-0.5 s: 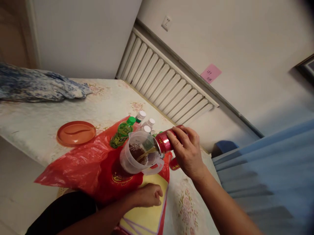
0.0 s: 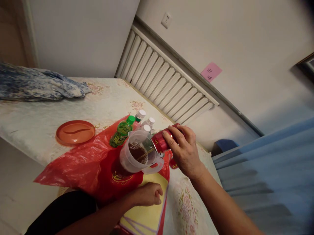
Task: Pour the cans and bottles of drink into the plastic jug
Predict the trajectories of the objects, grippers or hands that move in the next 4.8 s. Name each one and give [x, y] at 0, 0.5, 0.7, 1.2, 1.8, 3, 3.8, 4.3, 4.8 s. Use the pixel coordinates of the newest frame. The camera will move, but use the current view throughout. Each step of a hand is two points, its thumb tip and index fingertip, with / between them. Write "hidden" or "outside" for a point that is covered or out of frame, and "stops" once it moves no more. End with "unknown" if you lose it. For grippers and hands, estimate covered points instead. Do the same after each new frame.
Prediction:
red drink can: [164, 139] [169, 142] [181, 148] [170, 145] [166, 144] stops
red drink can: [173, 163] [173, 163] [173, 163] [173, 163] [173, 163] [176, 163] [171, 143] [167, 141] [166, 141]
right hand: [170, 142]/[162, 133] [170, 150]/[172, 134] [177, 150]/[180, 140] [167, 149]/[170, 145] [164, 152]/[168, 145] [178, 166]/[180, 162] [176, 148]/[177, 132] [173, 141]/[166, 130] [170, 141]/[165, 131]

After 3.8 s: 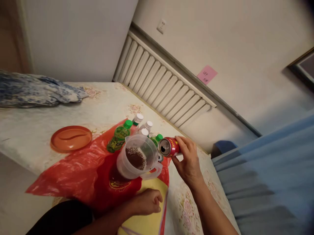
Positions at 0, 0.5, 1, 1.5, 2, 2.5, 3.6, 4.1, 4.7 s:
red drink can: [169, 147] [166, 145] [165, 145] [164, 145] [163, 146] [170, 148] [164, 159] stops
left hand: [158, 211]/[162, 204] [159, 210]/[162, 205] [158, 209]/[161, 205] [157, 208]/[162, 204] [158, 208]/[161, 204] [157, 209]/[162, 203] [153, 206]/[159, 202] [155, 211]/[159, 213] [151, 210]/[151, 194]
right hand: [175, 153]/[174, 136] [171, 146]/[164, 134] [168, 145]/[163, 136] [169, 146]/[162, 137] [169, 147]/[160, 138] [168, 157]/[173, 140] unknown

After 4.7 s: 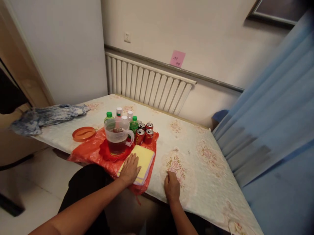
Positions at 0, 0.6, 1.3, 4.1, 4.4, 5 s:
left hand: [139, 166]/[139, 157] [139, 166]/[138, 158] [139, 164]/[139, 156] [140, 153]/[140, 161] [140, 158]/[140, 163] [139, 162]/[139, 162]
right hand: [169, 177]/[167, 172] [169, 177]/[167, 173] [168, 177]/[167, 173] [155, 152]/[155, 162] [150, 144]/[155, 140] [149, 138]/[153, 131]

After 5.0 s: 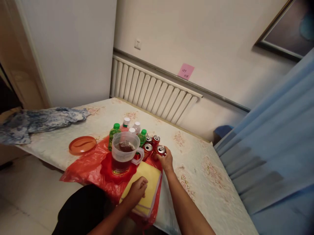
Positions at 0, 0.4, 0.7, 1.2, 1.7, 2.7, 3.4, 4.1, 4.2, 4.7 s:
red drink can: [159, 153] [158, 175] [156, 199] [159, 210] [157, 214] [156, 216] [156, 220] [149, 218] [145, 213] [99, 177]
left hand: [147, 185]/[147, 184] [149, 190]/[147, 173] [154, 220]/[156, 187] [160, 234]/[158, 194] [164, 234]/[159, 199] outside/[157, 200] outside/[159, 201] outside/[153, 202] outside/[149, 200] [105, 185]/[98, 168]
right hand: [158, 154]/[162, 146] [162, 180]/[166, 163] [163, 212]/[165, 183] [168, 231]/[169, 199] [172, 226]/[168, 208] [169, 214]/[167, 214] [169, 212]/[167, 212] [162, 208]/[159, 205] [162, 205]/[158, 201] [153, 188]/[153, 187]

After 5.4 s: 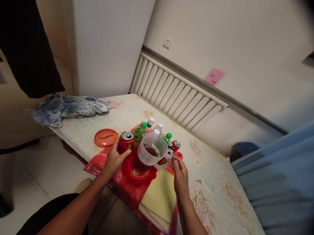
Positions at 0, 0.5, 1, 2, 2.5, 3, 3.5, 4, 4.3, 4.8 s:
red drink can: [126, 143] [127, 143] [127, 143] [139, 148] [140, 148] stops
clear plastic jug: [150, 153] [150, 153] [152, 153] [167, 161] stops
left hand: [130, 149]/[123, 137] [130, 149]/[125, 137] [129, 150]/[126, 137] [137, 158]/[135, 142] stops
right hand: [174, 160]/[171, 158] [168, 154]/[166, 165] [173, 150]/[173, 161] [185, 146]/[192, 160] [183, 143]/[191, 157] [181, 143]/[190, 156] [179, 141]/[188, 155] stops

